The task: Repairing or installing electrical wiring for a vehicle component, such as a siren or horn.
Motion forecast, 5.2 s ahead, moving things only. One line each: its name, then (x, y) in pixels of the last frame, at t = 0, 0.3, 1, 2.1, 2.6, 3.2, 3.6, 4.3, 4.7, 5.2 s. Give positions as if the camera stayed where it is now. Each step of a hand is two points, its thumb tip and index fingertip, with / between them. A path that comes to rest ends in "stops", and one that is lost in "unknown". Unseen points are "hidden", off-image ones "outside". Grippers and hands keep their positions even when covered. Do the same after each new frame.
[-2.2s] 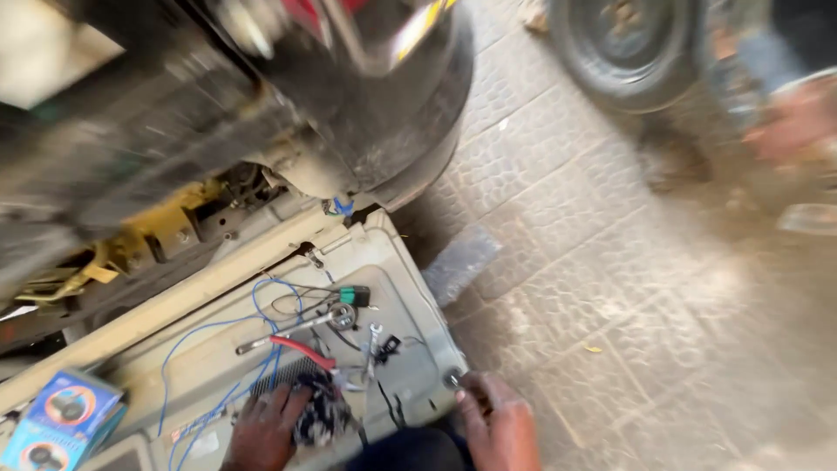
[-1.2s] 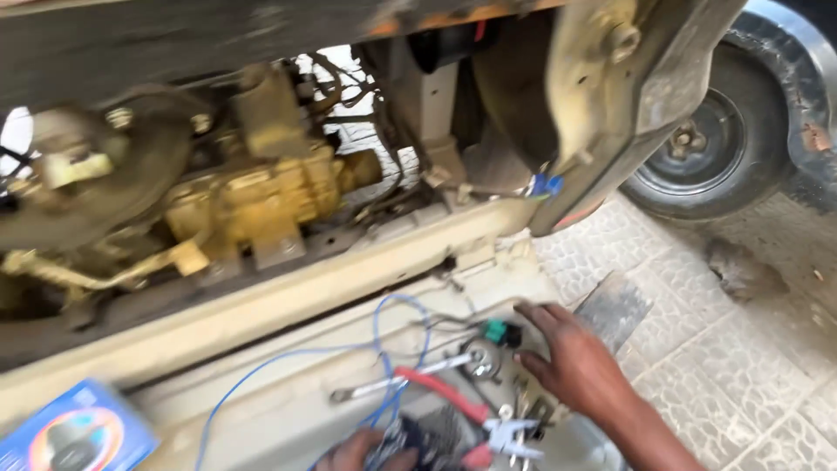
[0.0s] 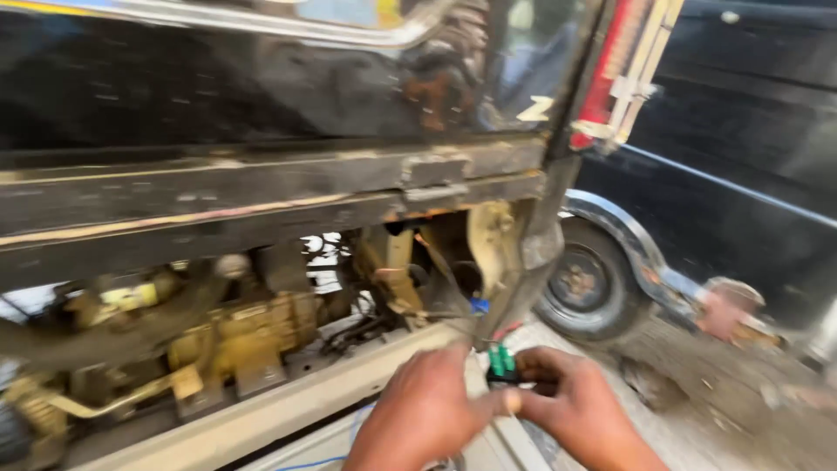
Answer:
black relay with green connector and wires: (502, 368) (473, 365) (450, 385) (452, 386) (451, 386) (470, 394) (459, 388) (447, 386) (441, 382) (443, 395)
left hand: (509, 410)/(468, 365) (489, 364)/(473, 355) (459, 382)/(455, 368) (459, 382)/(452, 368) (456, 383)/(454, 366) (471, 392)/(471, 377) (464, 387)/(461, 373) (440, 372)/(443, 368) (430, 369)/(436, 364) (437, 379)/(447, 377)
right hand: (509, 399)/(507, 367) (498, 410)/(500, 377) (528, 390)/(524, 379) (539, 331)/(530, 329) (532, 335)/(536, 343) (529, 326)/(529, 326) (526, 325)/(527, 325) (471, 403)/(465, 371) (475, 374)/(466, 367) (479, 364)/(466, 367)

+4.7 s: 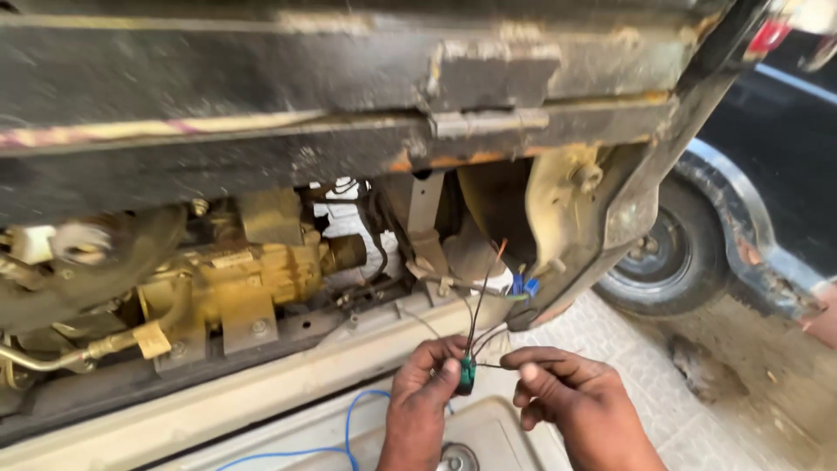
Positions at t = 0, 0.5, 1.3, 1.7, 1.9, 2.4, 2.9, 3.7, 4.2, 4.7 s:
black relay with green connector and wires: (466, 374) (467, 390) (467, 439) (468, 451) (466, 450) (468, 465) (464, 459) outside outside outside
left hand: (454, 363)/(462, 357) (461, 373)/(474, 370) (470, 379)/(474, 374) (488, 385)/(490, 375) (478, 380)/(482, 384) (498, 400)/(502, 412) (487, 388)/(493, 398) (533, 466)/(532, 466) (516, 448)/(521, 455) (507, 419)/(511, 431)
right hand: (514, 384)/(502, 371) (520, 372)/(502, 370) (493, 402)/(481, 396) (486, 412)/(480, 412) (494, 396)/(487, 381) (526, 383)/(519, 380) (573, 343)/(552, 350) (519, 381)/(511, 331) (635, 305)/(638, 265) (564, 366)/(552, 338)

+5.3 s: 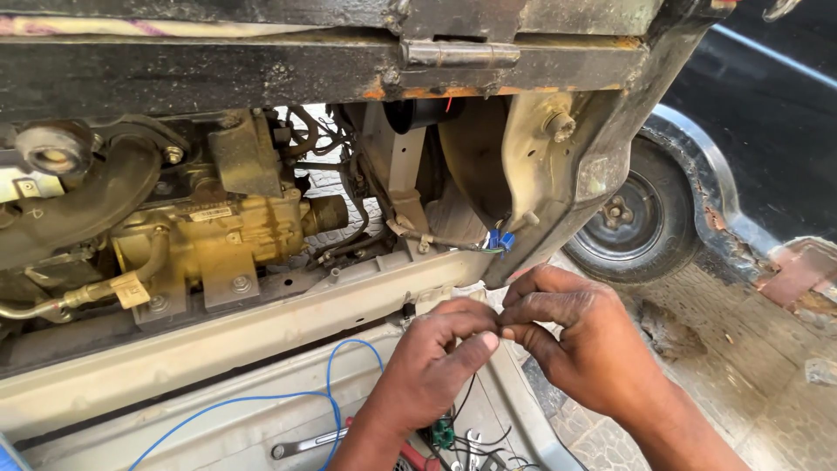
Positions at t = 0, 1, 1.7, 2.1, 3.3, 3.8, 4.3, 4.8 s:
black relay with green connector and wires: (438, 433) (471, 422) (467, 415) (478, 362) (456, 345) (459, 346) (470, 362) (452, 344)
left hand: (496, 350)/(499, 337) (472, 350)/(469, 347) (429, 322)/(432, 322) (478, 398)/(466, 319) (470, 375)/(459, 330) (469, 377)/(459, 332) (483, 395)/(476, 349) (479, 363)/(462, 347)
right hand: (512, 334)/(508, 321) (589, 291)/(585, 293) (475, 437)/(462, 396) (488, 377)/(475, 345) (478, 346)/(468, 326) (535, 316)/(519, 289) (535, 293)/(531, 283) (464, 262)/(462, 250)

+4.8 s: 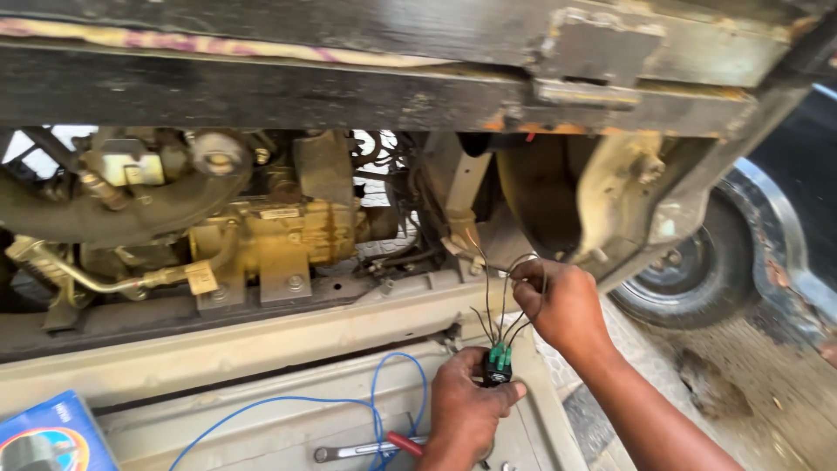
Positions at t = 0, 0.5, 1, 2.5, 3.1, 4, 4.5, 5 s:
black relay with green connector and wires: (498, 365) (494, 358) (547, 393) (557, 391) (389, 306) (401, 301) (391, 298) (382, 288)
left hand: (524, 388)/(506, 369) (519, 378)/(502, 353) (551, 419)/(557, 398) (529, 390)/(543, 370) (400, 311)/(391, 302) (415, 300)/(409, 322) (397, 295)/(391, 328) (398, 291)/(394, 321)
right hand: (519, 285)/(517, 273) (494, 273)/(491, 268) (539, 260)/(527, 251) (474, 281)/(468, 294) (317, 276)/(326, 277) (328, 264)/(337, 263) (323, 280)/(321, 274) (323, 276)/(323, 275)

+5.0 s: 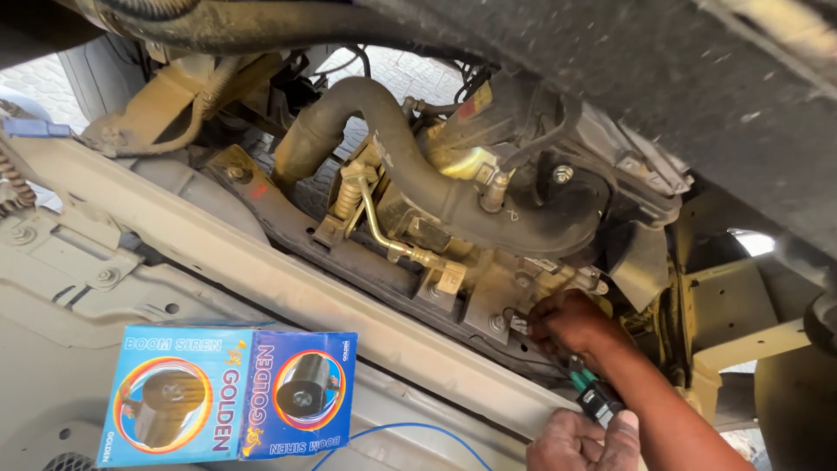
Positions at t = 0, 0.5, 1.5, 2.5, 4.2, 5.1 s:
black relay with green connector and wires: (594, 395) (600, 391) (608, 391) outside outside outside
left hand: (626, 420)/(598, 443) (623, 416)/(604, 448) (592, 405)/(606, 452) outside outside outside
right hand: (526, 333)/(524, 330) (546, 308)/(544, 317) (593, 340)/(601, 335) outside outside outside

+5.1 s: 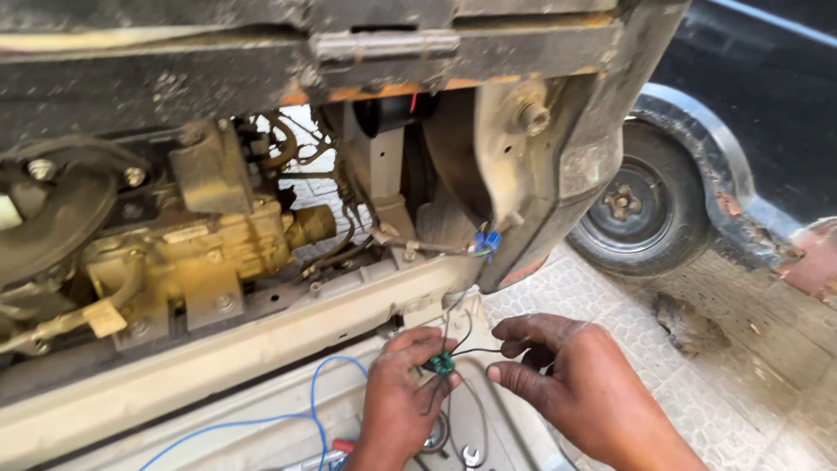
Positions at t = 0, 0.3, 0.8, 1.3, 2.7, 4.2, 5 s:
black relay with green connector and wires: (439, 364) (438, 365) (433, 364) (443, 377) (420, 352) (418, 355) (440, 360)
left hand: (453, 380)/(450, 346) (456, 383)/(450, 349) (448, 375)/(446, 344) (461, 391)/(467, 354) (441, 361)/(428, 336) (444, 367)/(419, 346) (442, 363)/(444, 331)
right hand: (495, 375)/(500, 344) (489, 365)/(494, 347) (482, 388)/(484, 369) (463, 398)/(449, 371) (515, 386)/(524, 387) (508, 368)/(506, 360) (476, 382)/(437, 333)

